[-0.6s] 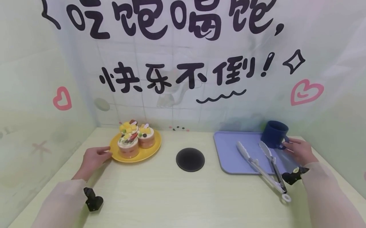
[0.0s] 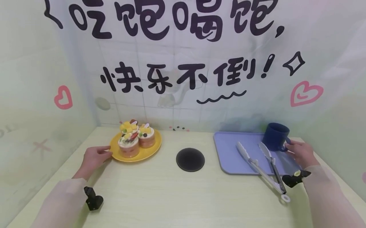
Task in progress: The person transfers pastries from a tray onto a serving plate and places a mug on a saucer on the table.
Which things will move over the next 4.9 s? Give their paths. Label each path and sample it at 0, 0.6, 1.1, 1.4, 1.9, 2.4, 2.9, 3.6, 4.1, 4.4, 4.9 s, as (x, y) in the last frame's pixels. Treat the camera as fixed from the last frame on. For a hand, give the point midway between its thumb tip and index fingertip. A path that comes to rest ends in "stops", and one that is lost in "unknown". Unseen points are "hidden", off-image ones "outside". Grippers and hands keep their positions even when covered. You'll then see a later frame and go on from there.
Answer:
dark blue mug: (276, 137) (279, 140) (280, 142) (285, 142) (290, 144) (291, 145) (287, 146) (271, 150) (256, 151) (243, 152) (222, 153)
left hand: (106, 150) (106, 150) (106, 151) (106, 151) (102, 151) (111, 151) (139, 154) (171, 159) (175, 158) stops
right hand: (279, 143) (284, 146) (286, 147) (289, 148) (298, 150) (301, 151) (300, 152) (283, 155) (272, 157) (262, 157) (238, 155)

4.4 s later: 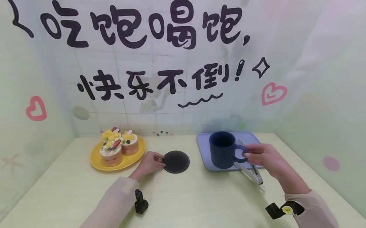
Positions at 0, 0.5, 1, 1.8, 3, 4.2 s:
dark blue mug: (222, 149) (203, 152) (188, 151) (177, 150) (174, 151) (177, 153)
right hand: (239, 152) (218, 153) (201, 151) (188, 149) (185, 151) (188, 155)

